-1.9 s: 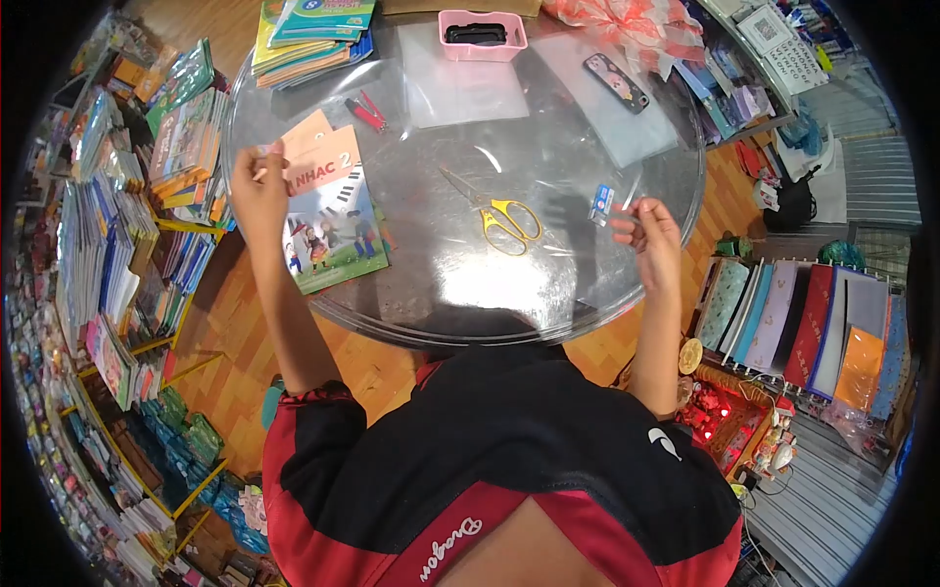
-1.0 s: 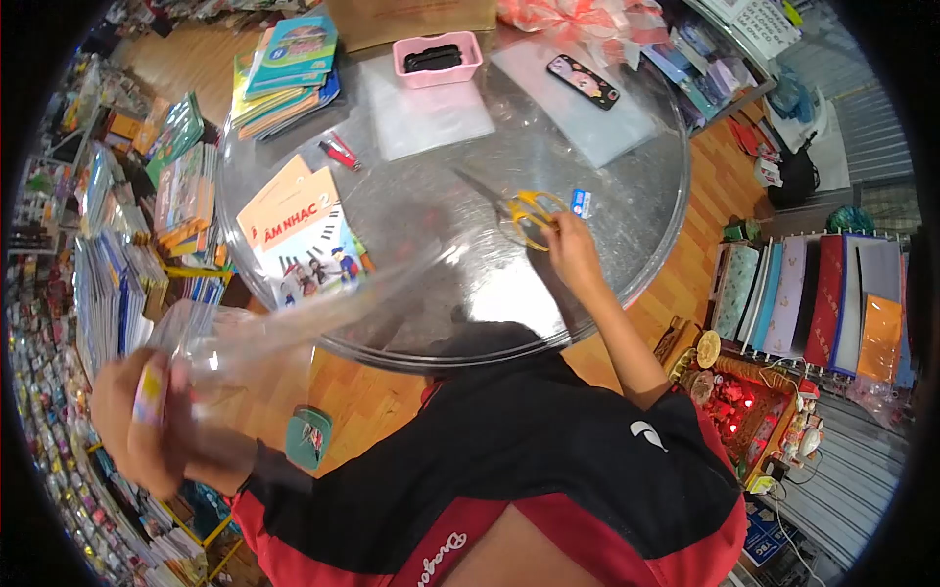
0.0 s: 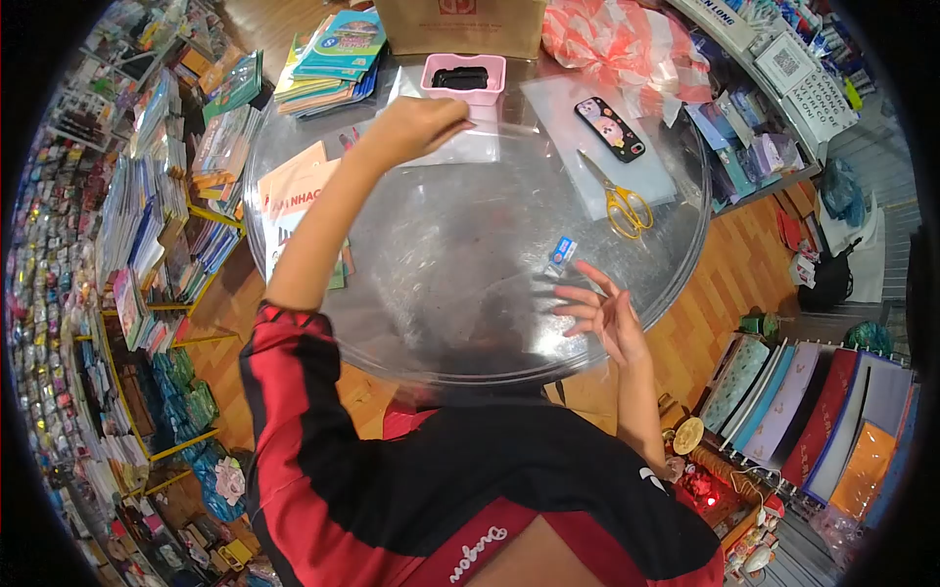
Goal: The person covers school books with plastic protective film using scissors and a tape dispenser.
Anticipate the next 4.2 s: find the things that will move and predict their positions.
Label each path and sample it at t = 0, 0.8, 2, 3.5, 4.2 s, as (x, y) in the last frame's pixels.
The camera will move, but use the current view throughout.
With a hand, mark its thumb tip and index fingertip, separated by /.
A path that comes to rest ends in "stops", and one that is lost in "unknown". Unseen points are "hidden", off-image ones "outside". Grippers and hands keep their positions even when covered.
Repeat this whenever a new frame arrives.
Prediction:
clear plastic book cover: (470, 242) (449, 258) (444, 271) (435, 240) (459, 220)
left hand: (468, 127)/(455, 119) (491, 174)/(495, 165) (395, 204)/(363, 190) (382, 190)/(348, 188) (424, 141)/(418, 142)
right hand: (628, 287)/(578, 268) (524, 307)/(541, 285) (447, 322)/(463, 284) (419, 318)/(437, 282) (418, 317)/(437, 272)

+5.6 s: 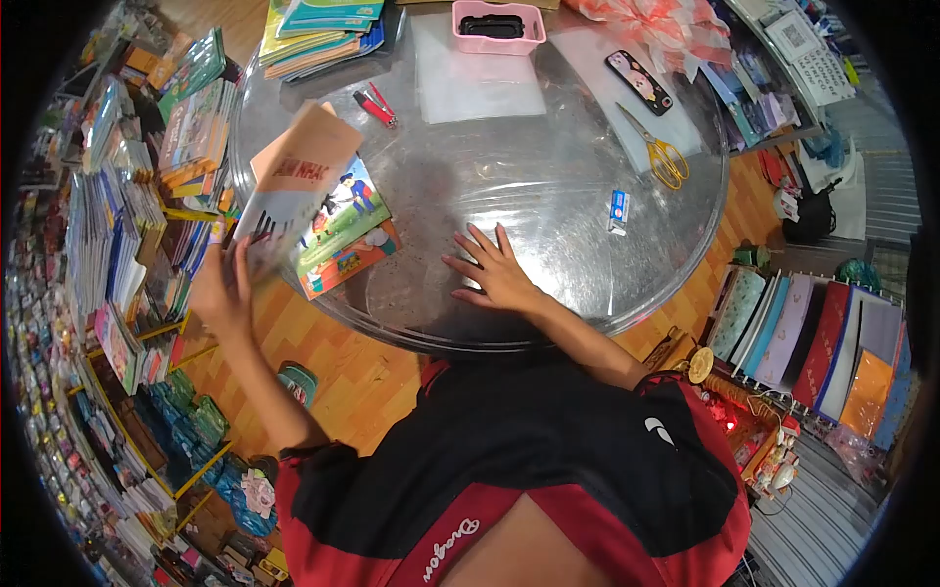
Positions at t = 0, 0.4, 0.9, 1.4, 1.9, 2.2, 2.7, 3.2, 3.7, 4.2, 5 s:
clear plastic book cover: (492, 213) (508, 214) (534, 216) (534, 216) (534, 216) (534, 216) (525, 182) (557, 213) (522, 262) (522, 285) (561, 279)
Âm Nhạc 2 music textbook: (294, 191) (471, 190) (519, 248) (517, 253) (518, 254) (517, 253) (516, 251) (516, 251) (516, 251) (516, 257) (518, 242)
left hand: (231, 239)/(211, 228) (418, 164)/(411, 123) (530, 264)/(522, 226) (531, 271)/(520, 231) (529, 273)/(523, 231) (528, 272)/(521, 230) (462, 93)/(453, 66) (476, 256)/(486, 247) (484, 325)/(494, 313) (491, 336)/(497, 315) (509, 332)/(503, 304)
right hand: (457, 294)/(447, 256) (595, 243)/(569, 211) (592, 283)/(599, 276) (579, 282)/(596, 256) unknown

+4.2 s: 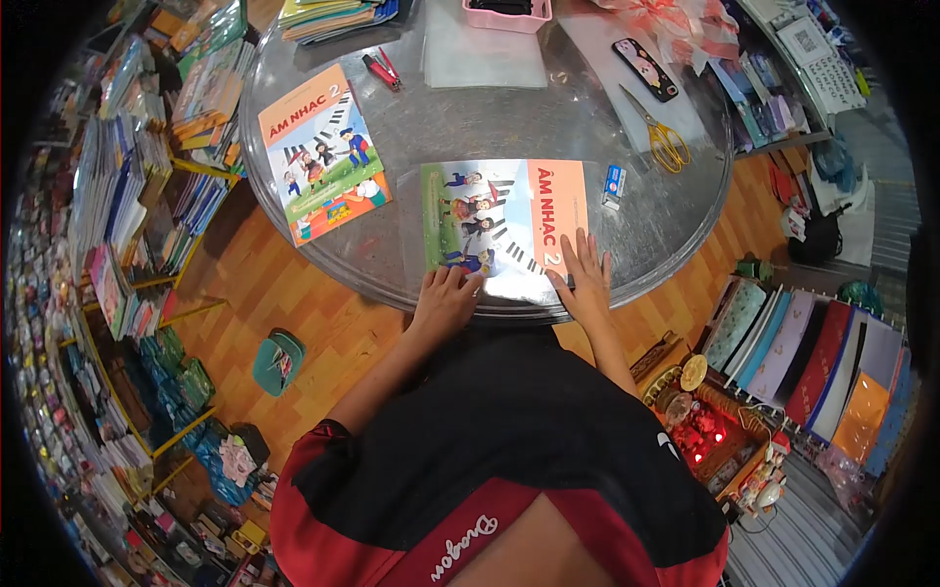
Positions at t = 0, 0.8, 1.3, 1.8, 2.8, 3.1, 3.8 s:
clear plastic book cover: (499, 227) (540, 222) (527, 198) (519, 194) (525, 194) (537, 193) (520, 189)
Âm Nhạc 2 music textbook: (504, 219) (508, 204) (512, 193) (509, 190) stops
left hand: (472, 297)/(480, 275) (490, 294)/(487, 264) (492, 279)/(489, 247) (489, 279)/(487, 242) (492, 269)/(490, 241) (492, 261)/(488, 237) (503, 222)/(498, 221)

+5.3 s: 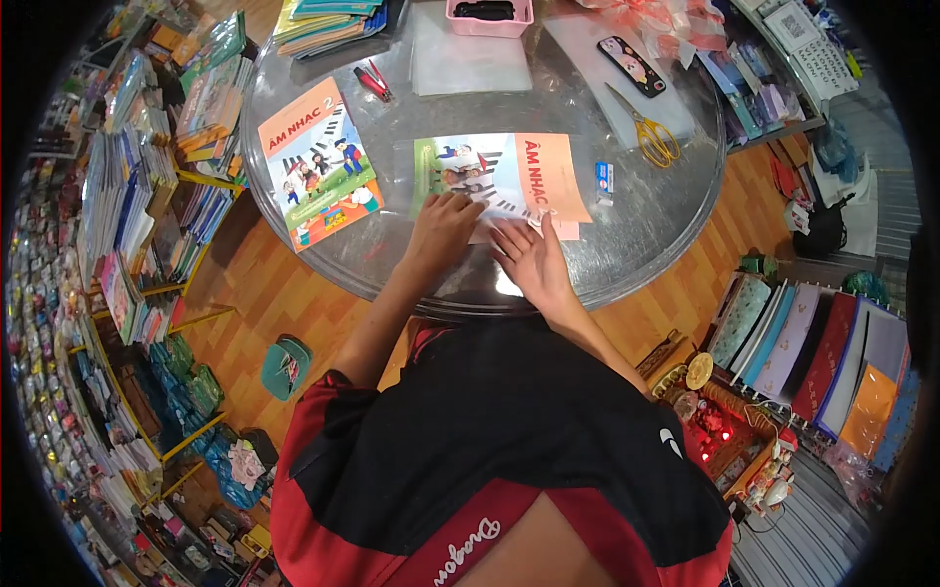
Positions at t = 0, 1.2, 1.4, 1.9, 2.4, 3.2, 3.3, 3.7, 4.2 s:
clear plastic book cover: (499, 181) (492, 184) (493, 184) (494, 180) (491, 177) (457, 184) (461, 184) (487, 175) (492, 174)
red stapler: (373, 82) (373, 82) (373, 82) (373, 82) (373, 82) (363, 76) (363, 78) (534, 227) (518, 252)
left hand: (476, 222)/(482, 204) (475, 230)/(482, 237) (476, 230)/(481, 232) (479, 224)/(486, 226) (480, 224)/(485, 226) (484, 226)/(490, 227) (483, 223)/(489, 224) (480, 221)/(491, 227) (472, 218)/(482, 220)
right hand: (532, 222)/(509, 212) (586, 230)/(574, 226) (585, 248)/(573, 243) (519, 225)/(517, 231) (662, 191)/(658, 188) (358, 81)/(373, 67) (353, 60)/(357, 65) (550, 192)/(525, 195) (525, 222)/(511, 235)

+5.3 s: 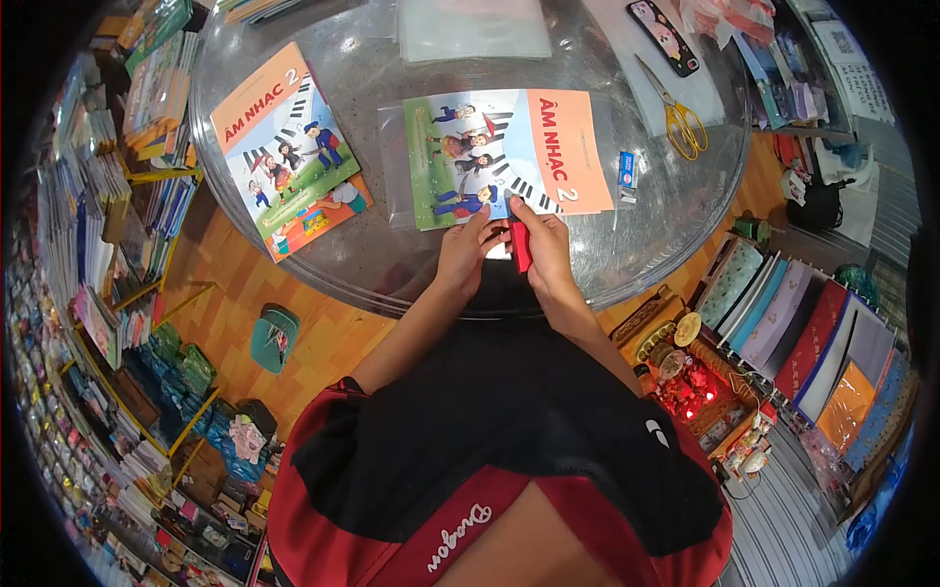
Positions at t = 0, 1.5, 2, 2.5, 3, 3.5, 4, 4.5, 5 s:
clear plastic book cover: (499, 156) (506, 159) (508, 157) (511, 147) (505, 152) (487, 165) stops
Âm Nhạc 2 music textbook: (505, 156) (510, 158) (511, 156) (512, 145) (505, 152) (488, 163) stops
red stapler: (519, 238) (638, 235) stops
left hand: (484, 209)/(496, 209) (521, 257)/(509, 221) (527, 225)/(524, 214) (522, 201)/(519, 186) (424, 186)/(428, 176) (490, 232)/(502, 230) (509, 238)/(522, 235) (486, 209)/(517, 221) (468, 208)/(485, 204)
right hand: (517, 199)/(509, 209) (560, 202)/(556, 210) (571, 201)/(567, 218) (585, 183)/(564, 179) (604, 155)/(591, 143) (529, 265)/(521, 248) (524, 222)/(520, 182) (536, 200)/(523, 185) (532, 221)/(525, 201)

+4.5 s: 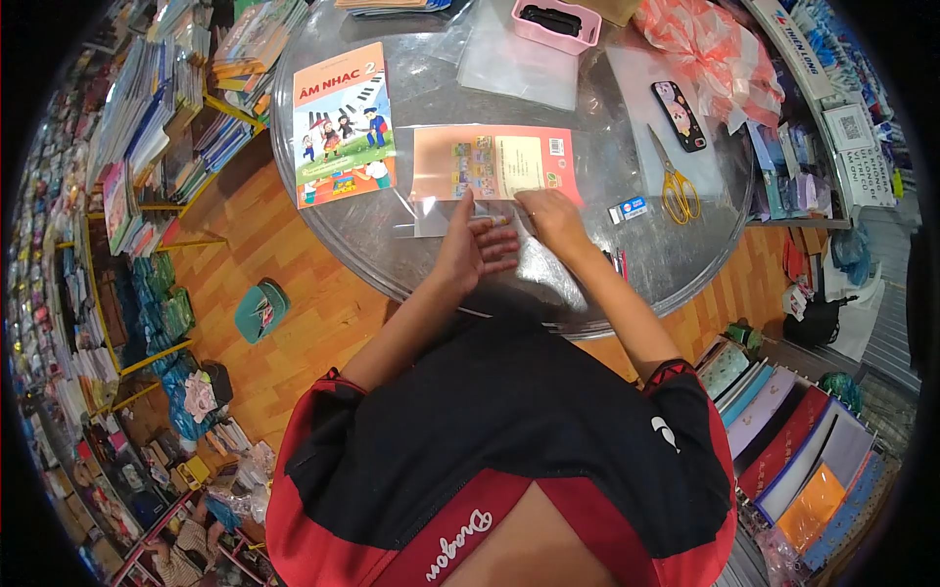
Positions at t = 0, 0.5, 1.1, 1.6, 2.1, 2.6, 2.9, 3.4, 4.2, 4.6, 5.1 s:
clear plastic book cover: (489, 176) (492, 177) (494, 184) (490, 180) (490, 182) (498, 183) (500, 169) stops
left hand: (484, 199)/(508, 222) (471, 204)/(486, 208) (467, 237)/(481, 235) (471, 221)/(495, 239) (470, 222)/(483, 223) (481, 227)/(490, 224) (478, 212)/(486, 211) (479, 215)/(486, 215) (479, 211)/(486, 214) (487, 213)/(494, 216) (490, 210)/(498, 213)
right hand: (529, 214)/(521, 198) (521, 229)/(518, 207) (523, 224)/(510, 219) (524, 227)/(510, 220) (530, 229)/(508, 231) (564, 232)/(556, 230) (534, 224)/(521, 222) (534, 220)/(522, 218) (528, 216)/(516, 219) (536, 216)/(528, 217) (556, 226)/(546, 229)

